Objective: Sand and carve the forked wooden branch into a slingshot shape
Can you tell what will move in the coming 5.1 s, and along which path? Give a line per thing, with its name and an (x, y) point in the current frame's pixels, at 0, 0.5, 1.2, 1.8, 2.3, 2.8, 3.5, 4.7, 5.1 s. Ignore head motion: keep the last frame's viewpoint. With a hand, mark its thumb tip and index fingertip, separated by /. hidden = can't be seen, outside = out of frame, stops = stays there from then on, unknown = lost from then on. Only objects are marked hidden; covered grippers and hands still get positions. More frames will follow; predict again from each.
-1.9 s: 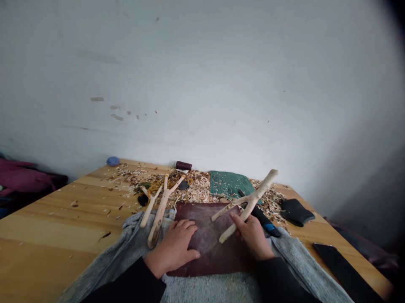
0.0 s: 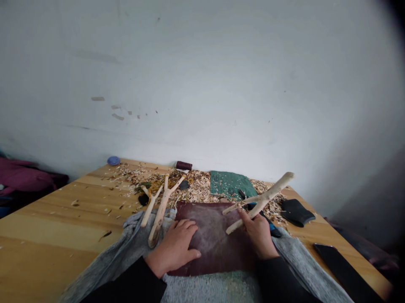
pale forked wooden branch: (265, 198) (251, 200) (254, 200) (252, 200) (247, 200) (246, 201) (244, 201) (261, 198) (248, 200)
right hand: (239, 209)/(245, 220) (230, 213)/(238, 225) (230, 213)/(237, 225) (231, 213)/(238, 225) (224, 217)/(232, 229) unknown

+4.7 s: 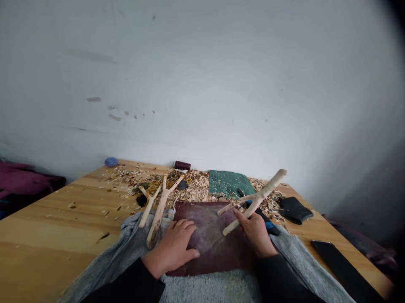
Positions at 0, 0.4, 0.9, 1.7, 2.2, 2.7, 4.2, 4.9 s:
pale forked wooden branch: (259, 197) (247, 198) (251, 198) (249, 198) (251, 198) (258, 198) (245, 197) (246, 197)
right hand: (233, 210)/(240, 222) (225, 214)/(233, 226) (229, 213)/(236, 224) (228, 213)/(236, 225) (229, 213)/(236, 224) (234, 210)/(240, 222) (225, 216)/(233, 228) (227, 215)/(235, 226)

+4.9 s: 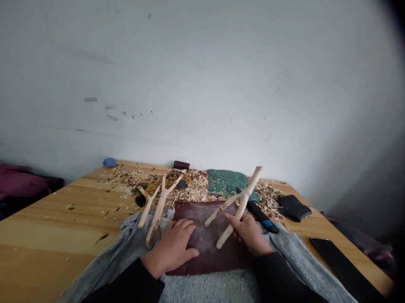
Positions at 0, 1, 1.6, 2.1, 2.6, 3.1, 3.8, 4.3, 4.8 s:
pale forked wooden branch: (245, 195) (253, 196) (257, 196) (264, 196) (254, 196) (246, 196) (243, 196) (244, 197) (259, 195)
right hand: (226, 214)/(234, 225) (231, 210)/(238, 223) (233, 209)/(239, 222) (237, 206)/(242, 219) (231, 209)/(238, 220) (223, 215)/(232, 227) (222, 217)/(230, 228) (225, 215)/(233, 226) (233, 209)/(240, 222)

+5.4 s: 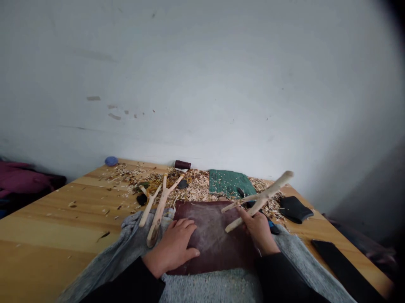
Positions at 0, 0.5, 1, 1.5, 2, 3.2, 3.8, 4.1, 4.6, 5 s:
pale forked wooden branch: (263, 196) (265, 197) (251, 197) (243, 197) (252, 198) (266, 197) (265, 198) (244, 196) (245, 198) (268, 197)
right hand: (237, 208)/(244, 221) (238, 207)/(245, 220) (230, 211)/(238, 223) (222, 218)/(230, 229) (231, 211)/(239, 224) (238, 207)/(244, 221) (237, 207)/(243, 220) (223, 217)/(231, 228) (225, 216)/(232, 227) (240, 206)/(246, 219)

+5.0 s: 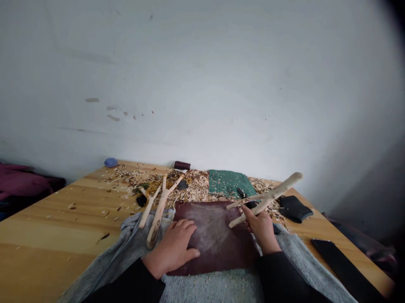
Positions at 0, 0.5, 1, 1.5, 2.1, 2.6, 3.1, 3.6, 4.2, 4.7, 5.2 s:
pale forked wooden branch: (268, 197) (251, 197) (242, 196) (243, 198) (245, 198) (264, 196) (259, 196) (245, 197) (243, 198) (244, 199) (255, 197)
right hand: (239, 206)/(245, 219) (231, 211)/(238, 224) (222, 218)/(231, 229) (224, 217)/(231, 228) (225, 215)/(233, 228) (236, 208)/(243, 221) (236, 208)/(242, 221) (226, 215)/(233, 227) (223, 217)/(231, 228) (224, 216)/(232, 228) (231, 211)/(238, 224)

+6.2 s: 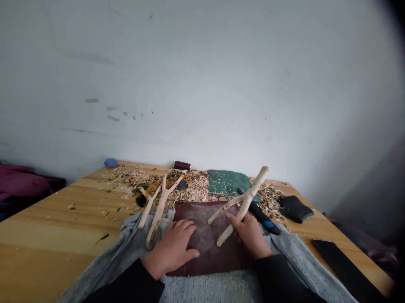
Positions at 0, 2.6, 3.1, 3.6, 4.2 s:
pale forked wooden branch: (248, 197) (204, 254) (199, 266) (213, 237) (217, 231)
right hand: (227, 213)/(235, 225) (217, 237)/(217, 238) (212, 243)/(214, 245) (227, 231)/(226, 231) (231, 227)/(231, 227)

